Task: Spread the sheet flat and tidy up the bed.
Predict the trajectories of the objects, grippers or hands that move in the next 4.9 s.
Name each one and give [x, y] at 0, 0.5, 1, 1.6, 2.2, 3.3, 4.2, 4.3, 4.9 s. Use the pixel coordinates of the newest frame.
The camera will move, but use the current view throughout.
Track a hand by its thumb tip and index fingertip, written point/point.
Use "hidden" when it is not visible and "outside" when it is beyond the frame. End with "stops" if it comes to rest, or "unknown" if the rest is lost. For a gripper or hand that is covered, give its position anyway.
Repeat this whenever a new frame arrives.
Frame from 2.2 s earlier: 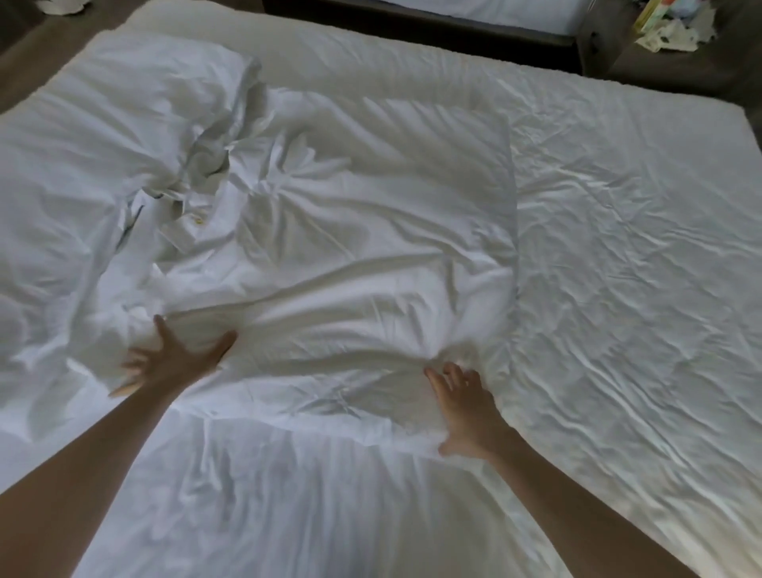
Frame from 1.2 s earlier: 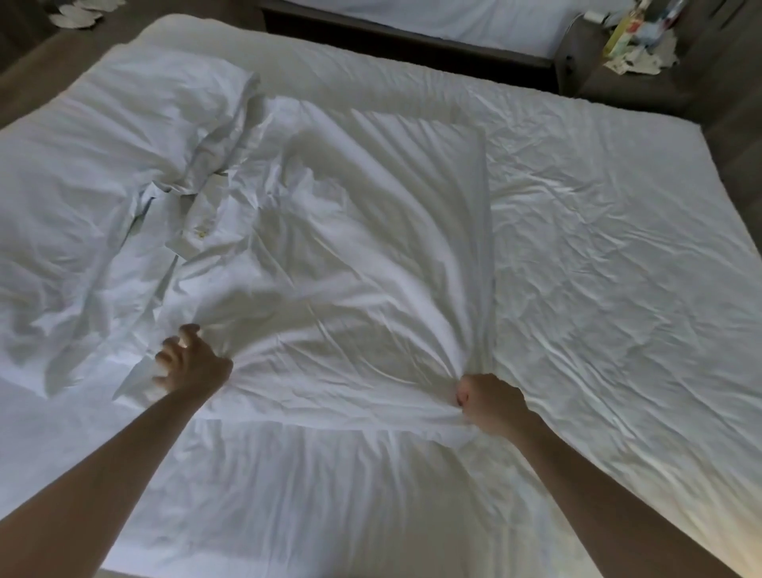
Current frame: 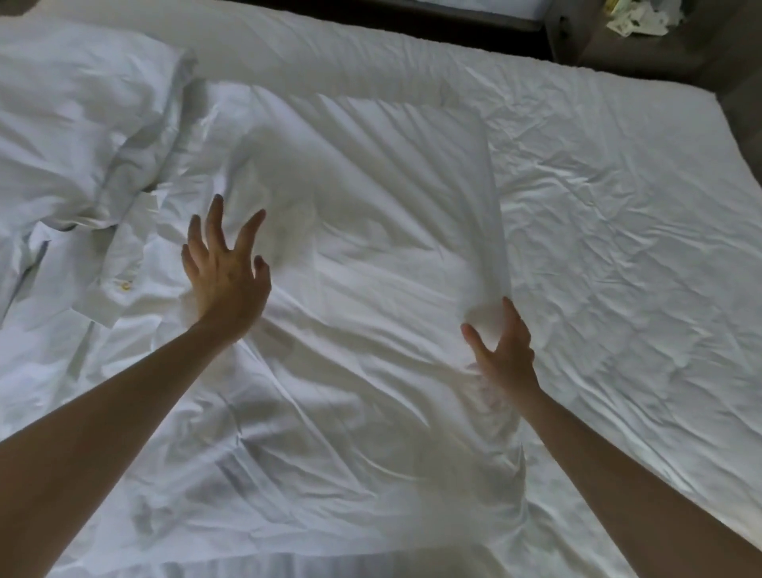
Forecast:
white duvet: [262, 298] [298, 290] [161, 297] hidden outside outside outside outside outside
left hand: [256, 259]/[258, 210] [286, 272]/[267, 243] [202, 229]/[196, 193] outside outside outside outside/[8, 509] outside outside
right hand: [459, 324]/[502, 299] [462, 284]/[491, 307] [404, 180]/[413, 187] outside outside outside [47, 476]/[73, 469] [10, 474]/[46, 464] [15, 519]/[71, 487]

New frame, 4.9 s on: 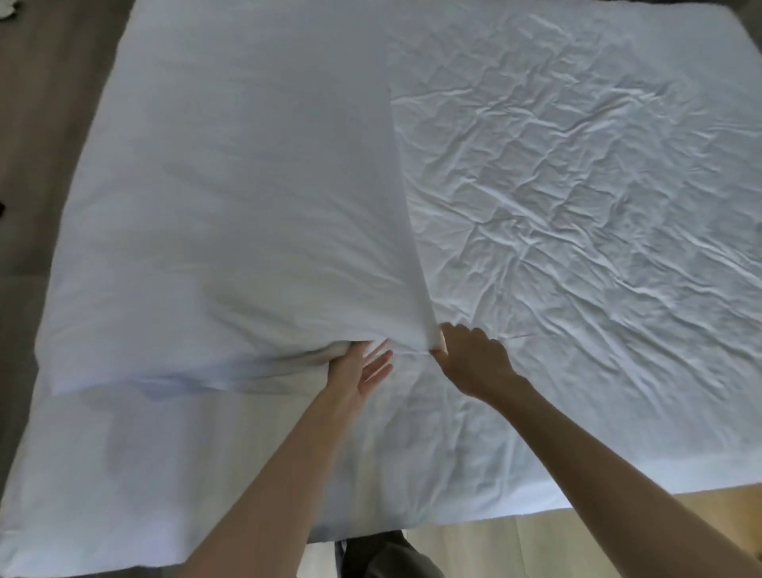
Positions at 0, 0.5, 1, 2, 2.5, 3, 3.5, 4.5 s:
white duvet: [244, 179] [239, 188] [241, 180] [263, 165] [275, 164] stops
left hand: [377, 338]/[383, 337] [333, 362]/[329, 390] [323, 346]/[319, 331] [185, 352]/[219, 298] [10, 416]/[3, 336] outside outside outside
right hand: [433, 343]/[444, 328] [388, 313]/[377, 291] [405, 311]/[394, 308] [372, 359]/[326, 312] [211, 399]/[161, 332] outside outside outside

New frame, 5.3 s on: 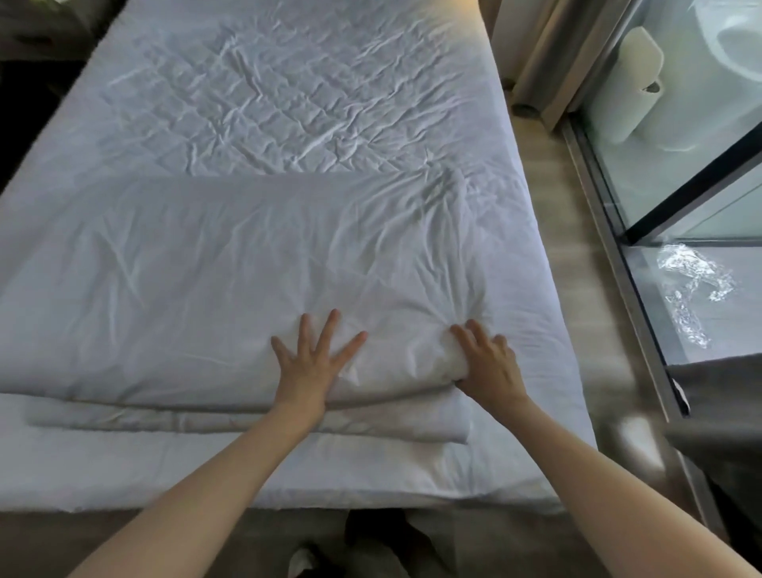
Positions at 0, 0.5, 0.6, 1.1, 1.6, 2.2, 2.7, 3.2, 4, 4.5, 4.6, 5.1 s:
white duvet: [244, 292] [236, 297] [236, 301] [257, 302] [252, 312] [230, 307] [207, 311] [233, 312] [243, 307] [262, 308] [264, 315] [241, 308]
left hand: [323, 383]/[359, 326] [270, 426]/[319, 366] [289, 436]/[336, 377] [324, 374]/[313, 330] [216, 385]/[222, 351] [14, 354]/outside outside [23, 357]/outside [266, 244]/[264, 219] [337, 248]/[336, 228] [337, 264]/[336, 244] [349, 343]/[338, 306]
right hand: [461, 383]/[456, 334] [450, 405]/[450, 378] [452, 424]/[452, 392] [412, 393]/[412, 349] [336, 379]/[326, 349] [148, 404]/[141, 350] [142, 415]/[142, 354] [170, 384]/[172, 353] [344, 228]/[348, 202] [389, 235]/[386, 213] [373, 261]/[370, 236] [446, 324]/[446, 316]

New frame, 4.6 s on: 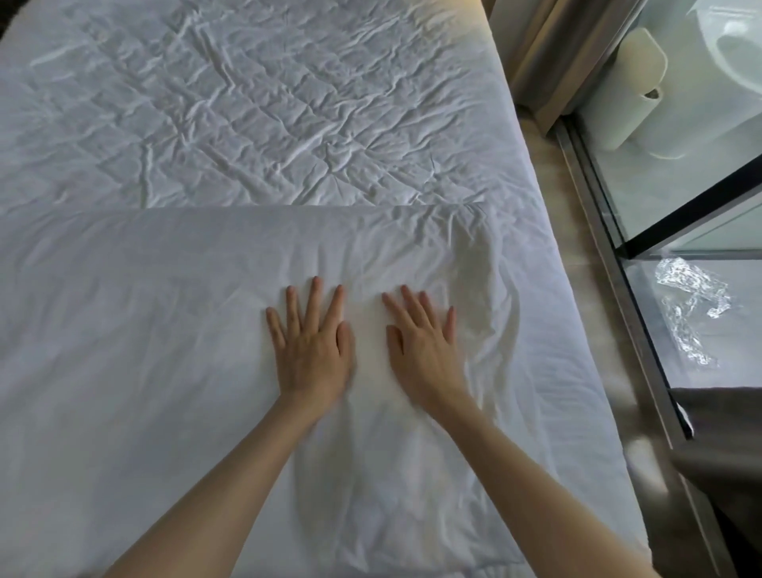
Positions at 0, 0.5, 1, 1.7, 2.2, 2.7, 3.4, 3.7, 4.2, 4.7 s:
white duvet: [244, 381] [214, 375] [273, 366] [273, 366] [273, 366] [273, 366] [273, 366] [273, 366] [273, 366] [244, 374]
left hand: [344, 327]/[339, 296] [368, 446]/[348, 387] outside unknown
right hand: [393, 325]/[386, 290] [488, 408]/[482, 391] outside/[251, 523] outside outside outside outside outside outside outside/[16, 448]

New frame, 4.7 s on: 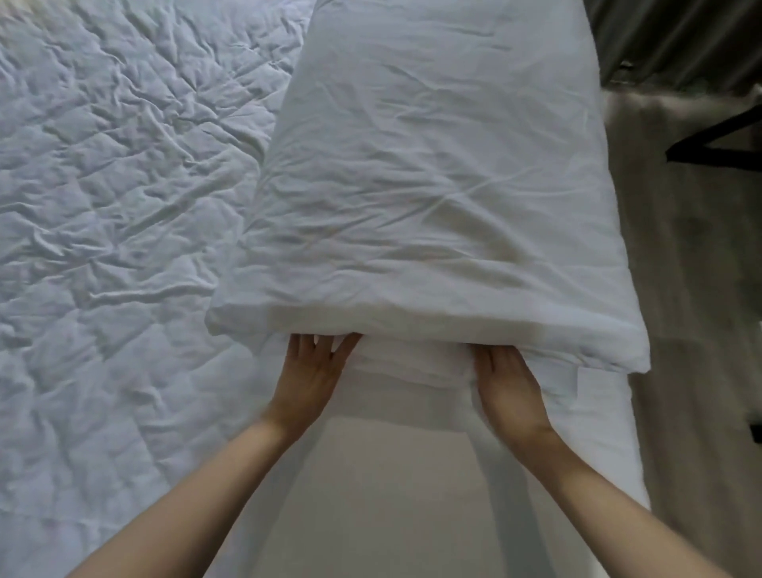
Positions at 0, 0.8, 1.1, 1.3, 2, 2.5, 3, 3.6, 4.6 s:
white duvet: [435, 173] [431, 165] [425, 261] [424, 330] [396, 392] [396, 392] [414, 313] [409, 305] [204, 516]
left hand: [323, 363]/[350, 320] [303, 371]/[321, 353] [278, 549]/[308, 524] outside outside [228, 423]/[206, 350] [290, 234]/[226, 235] [275, 235]/[235, 273] outside
right hand: [503, 392]/[484, 342] [489, 392]/[483, 364] outside/[488, 525] outside outside [619, 457]/[708, 407] [550, 300]/[599, 312] [564, 300]/[583, 328] [501, 417]/[491, 476]

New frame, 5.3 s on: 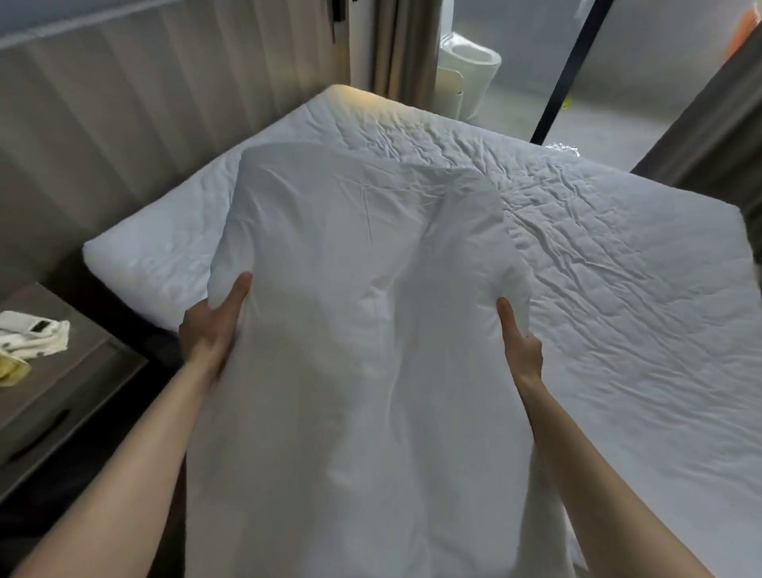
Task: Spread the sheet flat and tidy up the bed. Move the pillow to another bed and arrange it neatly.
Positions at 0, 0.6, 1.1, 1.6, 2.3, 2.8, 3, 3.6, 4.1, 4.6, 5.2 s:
white duvet: [375, 346] [234, 225] [219, 159] [235, 137] [248, 157] [237, 147] [245, 152] [245, 152] [245, 152] hidden hidden
left hand: [243, 268]/[234, 296] [100, 135]/[104, 171] [115, 81]/[110, 111] [181, 64]/[179, 68] [199, 164]/[197, 148] [170, 189]/[172, 183] [143, 173]/[141, 163] outside outside unknown
right hand: [499, 296]/[492, 332] [312, 161]/[327, 194] [277, 95]/[296, 131] [274, 98]/[296, 127] [230, 175]/[251, 165] [214, 205]/[232, 197] [207, 182]/[213, 171] [28, 206]/outside outside unknown

